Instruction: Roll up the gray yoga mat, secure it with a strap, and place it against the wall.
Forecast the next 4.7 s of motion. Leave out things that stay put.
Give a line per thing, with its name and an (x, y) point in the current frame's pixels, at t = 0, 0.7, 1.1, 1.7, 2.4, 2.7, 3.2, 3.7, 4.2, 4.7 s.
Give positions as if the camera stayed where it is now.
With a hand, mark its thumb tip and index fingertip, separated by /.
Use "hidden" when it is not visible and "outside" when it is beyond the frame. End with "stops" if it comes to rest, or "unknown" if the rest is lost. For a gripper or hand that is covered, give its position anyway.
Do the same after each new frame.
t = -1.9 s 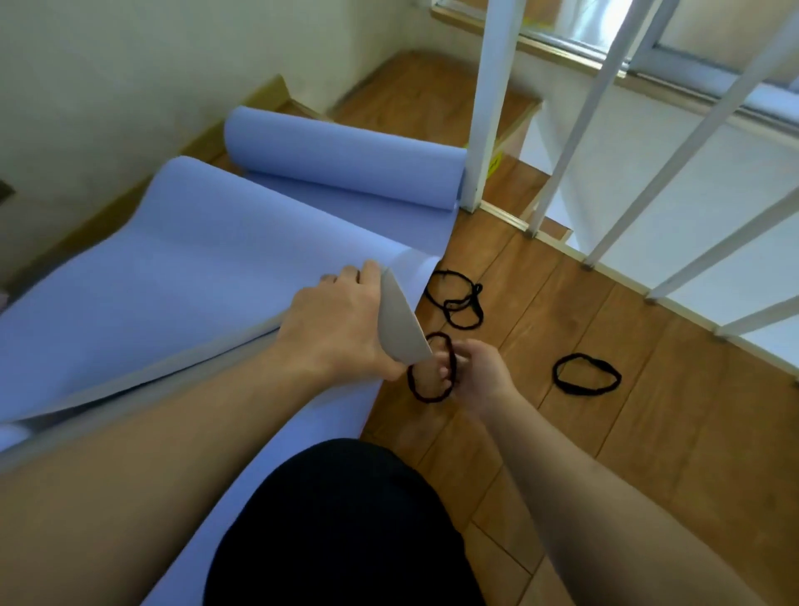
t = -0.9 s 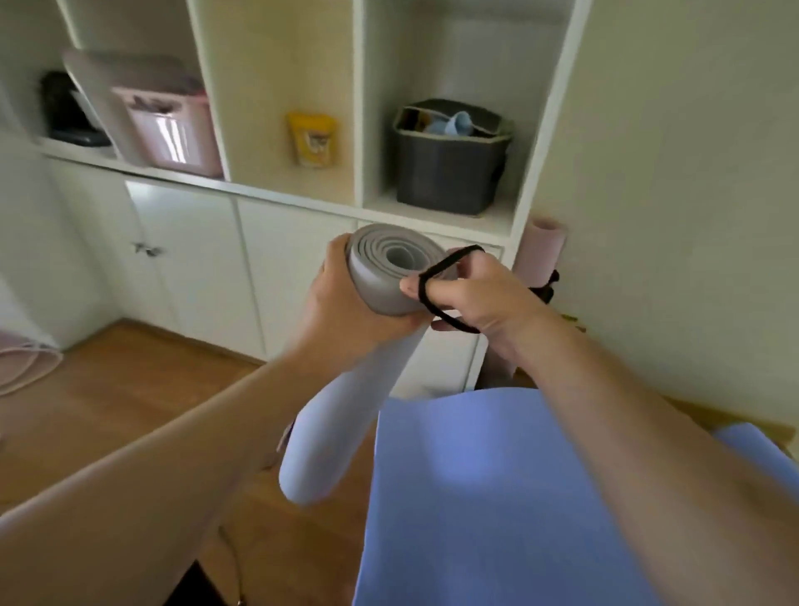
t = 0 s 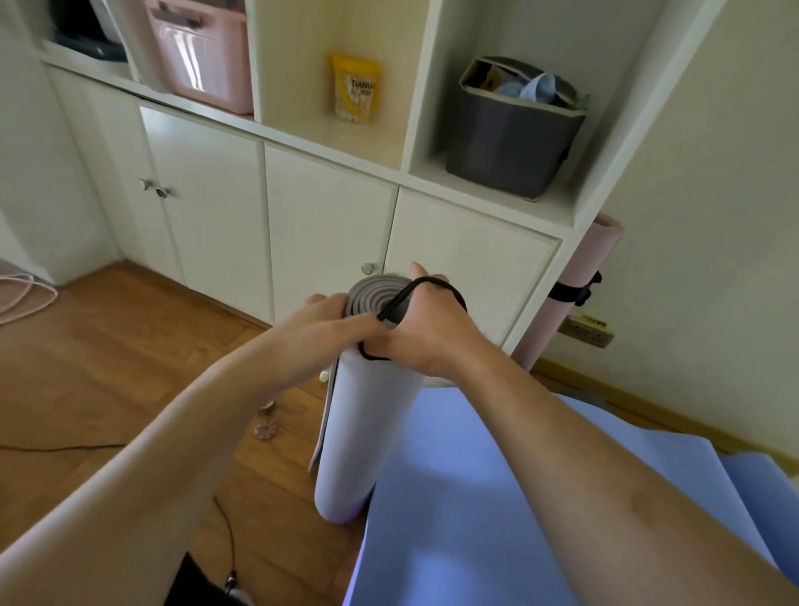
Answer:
gray yoga mat: (368, 406) (365, 407) (367, 404) (369, 388) (369, 388) (369, 388) (369, 388) (364, 384) (451, 354) outside
black elastic strap loop: (402, 305) (379, 323) (386, 328) (373, 398) (367, 427) (364, 426) (358, 435) (358, 424) (437, 376) (751, 341)
left hand: (384, 324)/(372, 334) (313, 294)/(316, 326) (328, 289)/(327, 309) (312, 364)/(322, 370) (314, 400)/(314, 402) (331, 385)/(339, 383) (319, 398)/(326, 409) (348, 439)/(335, 362) (463, 369)/(425, 306) outside/(733, 236)
right hand: (358, 340)/(402, 267) (364, 331)/(389, 291) (422, 266)/(399, 296) (396, 335)/(391, 334) (415, 401)/(400, 413) (412, 396)/(418, 391) (404, 402)/(395, 411) (374, 433)/(375, 385) (449, 375)/(468, 341) (798, 339)/outside

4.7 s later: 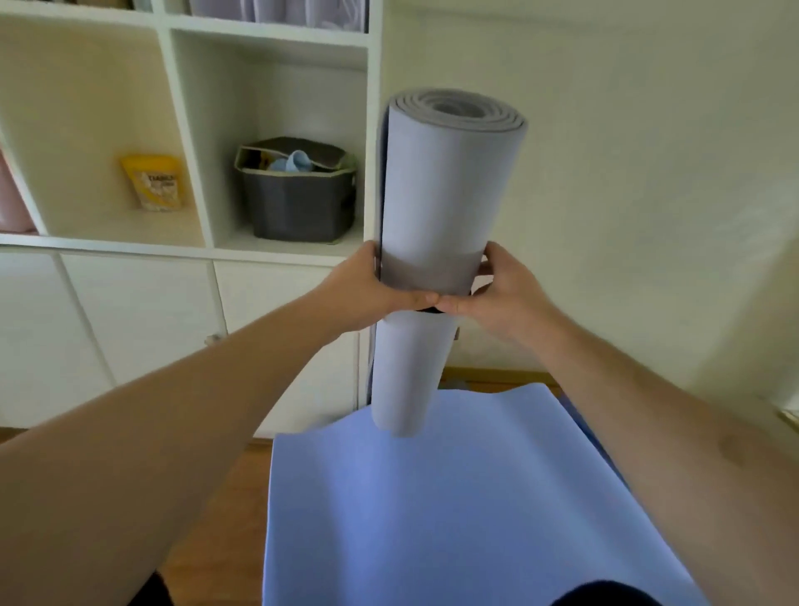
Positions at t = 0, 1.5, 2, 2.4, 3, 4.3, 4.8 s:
gray yoga mat: (427, 277) (441, 292) (438, 304) (439, 306) (442, 307) (447, 305) (457, 307)
black elastic strap loop: (429, 309) (442, 302) (438, 315) (438, 314) (441, 314) (447, 313) (454, 314)
left hand: (440, 299)/(397, 246) (444, 288)/(428, 277) (439, 307)/(427, 289) (433, 314)/(418, 297) (422, 333)/(413, 317) (437, 304)/(428, 280) (431, 315)/(426, 296)
right hand: (427, 301)/(459, 253) (445, 287)/(457, 275) (443, 304)/(454, 290) (444, 307)/(459, 294) (448, 318)/(472, 301) (442, 294)/(460, 282) (453, 301)/(473, 290)

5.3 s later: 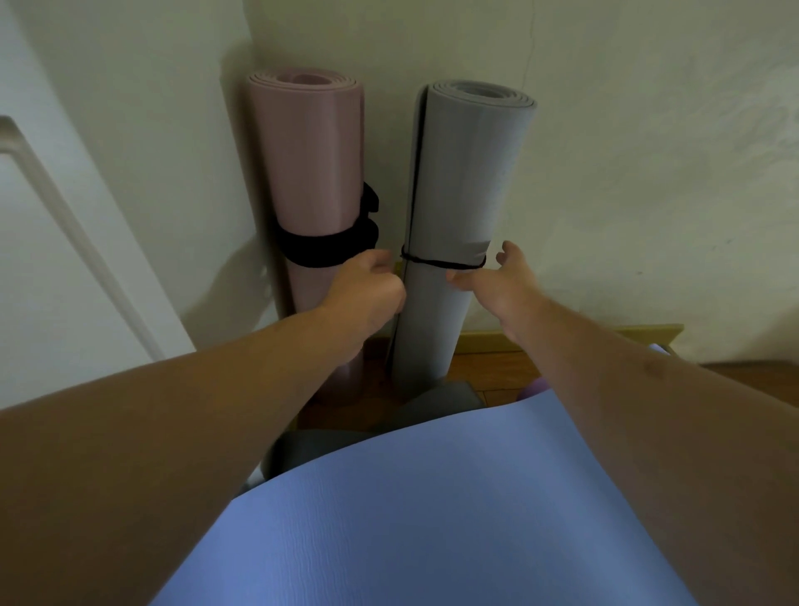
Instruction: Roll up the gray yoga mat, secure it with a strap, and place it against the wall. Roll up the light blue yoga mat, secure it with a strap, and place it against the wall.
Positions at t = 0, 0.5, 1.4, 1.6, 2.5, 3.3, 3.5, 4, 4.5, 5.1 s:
light blue yoga mat: (449, 512) (449, 512) (449, 512) outside outside outside outside outside outside outside
left hand: (386, 302)/(377, 262) (355, 342)/(369, 306) outside outside unknown
right hand: (448, 268)/(509, 239) (431, 318)/(473, 290) outside outside unknown

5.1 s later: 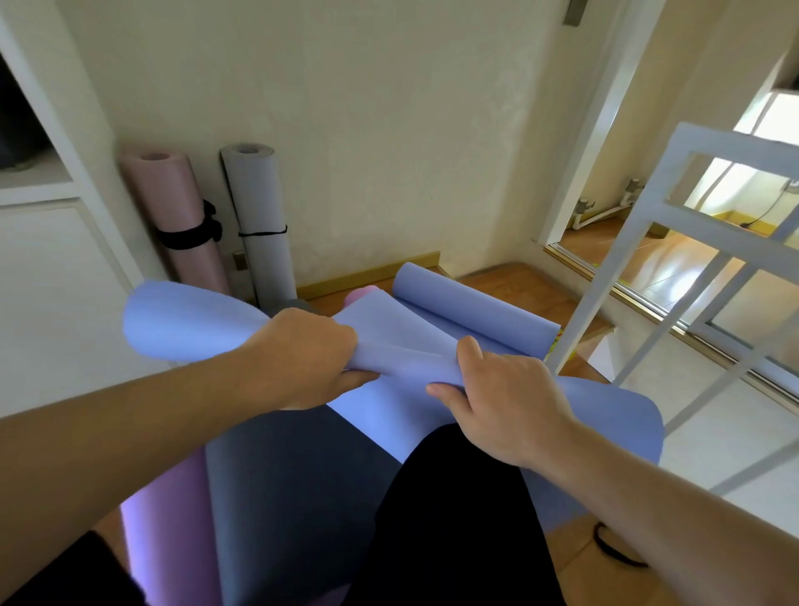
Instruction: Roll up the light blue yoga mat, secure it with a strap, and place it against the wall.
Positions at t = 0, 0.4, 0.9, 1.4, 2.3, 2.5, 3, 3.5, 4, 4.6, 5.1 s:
light blue yoga mat: (402, 369) (414, 376) (421, 381) (429, 385) (426, 385) (427, 383) (427, 389) (435, 382) (443, 379) stops
left hand: (380, 370)/(328, 362) (387, 381)/(349, 377) (399, 376)/(349, 379) (405, 384)/(377, 377) (407, 391)/(390, 371) (413, 382)/(385, 372) (413, 402)/(394, 375) (419, 377)/(395, 359) (422, 380)/(434, 329) (410, 372)/(417, 341) (425, 358)/(439, 324)
right hand: (430, 381)/(468, 371) (451, 385)/(485, 386) (452, 380)/(478, 385) (465, 392)/(495, 391) (458, 403)/(481, 393) (459, 392)/(482, 390) (462, 398)/(467, 395) (458, 396)/(483, 383) (475, 375)/(491, 372) (472, 397)/(493, 371) (482, 385)/(485, 366)

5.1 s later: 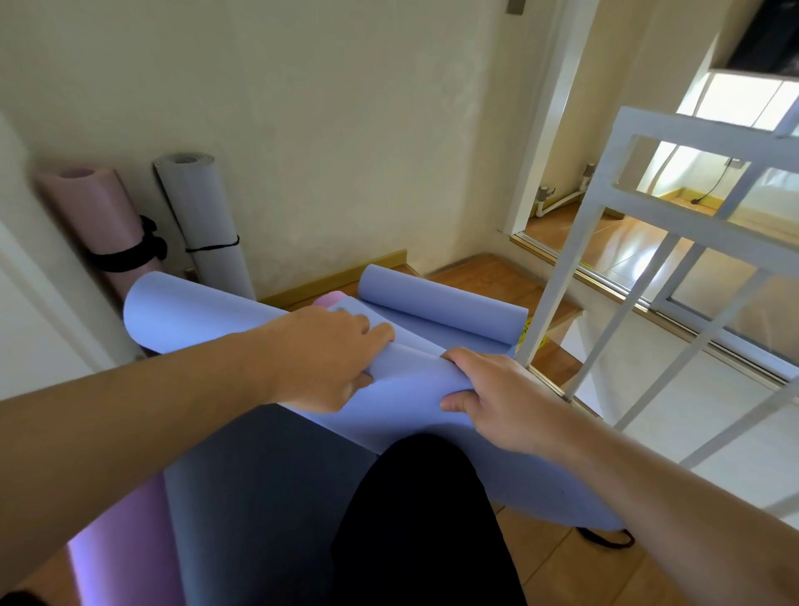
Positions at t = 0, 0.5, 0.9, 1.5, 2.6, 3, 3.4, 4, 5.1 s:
light blue yoga mat: (409, 385) (404, 387) (400, 387) (411, 393) (419, 389) (421, 385) (418, 386) (423, 391) (431, 378)
left hand: (374, 374)/(389, 334) (361, 395)/(363, 377) (360, 404)/(365, 375) (366, 406)/(371, 392) (373, 396)/(380, 372) (381, 387)/(393, 356) (383, 383)/(407, 343) (384, 400)/(399, 362) (404, 372)/(422, 328)
right hand: (439, 395)/(441, 375) (428, 416)/(452, 378) (429, 418)/(449, 375) (448, 433)/(453, 391) (452, 427)/(459, 383) (452, 426)/(457, 386) (447, 431)/(454, 393) (456, 437)/(452, 394) (446, 415)/(458, 365)

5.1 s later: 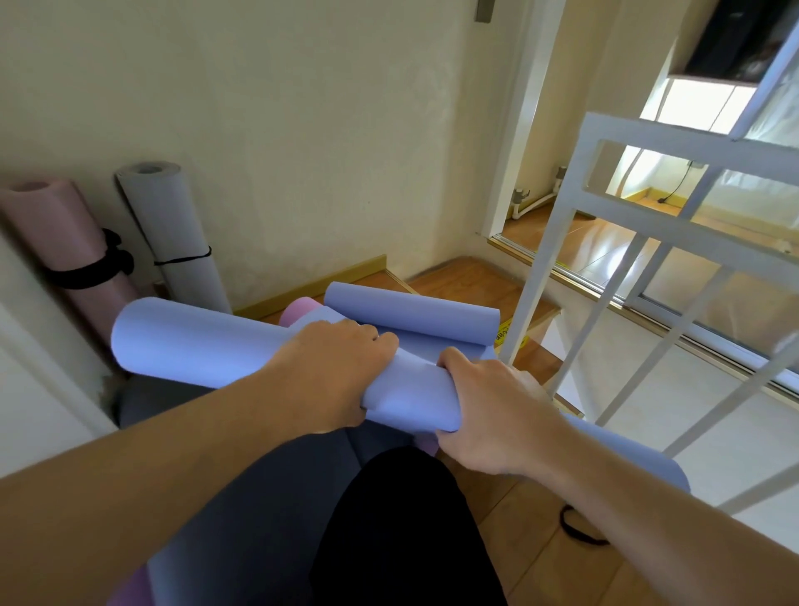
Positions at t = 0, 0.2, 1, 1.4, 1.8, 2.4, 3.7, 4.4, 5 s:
light blue yoga mat: (409, 390) (407, 397) (417, 390) (419, 395) (420, 399) (426, 402) (428, 401) (425, 392) (427, 389)
left hand: (381, 385)/(399, 339) (374, 410)/(390, 364) (386, 387)/(416, 329) (389, 413)/(411, 347) (382, 412)/(399, 363) (391, 412)/(407, 362) (398, 420)/(423, 354) (388, 390)/(416, 339) (400, 383)/(433, 329)
right hand: (426, 427)/(436, 375) (424, 434)/(434, 375) (437, 431)/(444, 382) (453, 437)/(454, 382) (437, 448)/(441, 369) (443, 442)/(447, 373) (451, 435)/(455, 385) (442, 424)/(454, 373) (442, 423)/(452, 369)

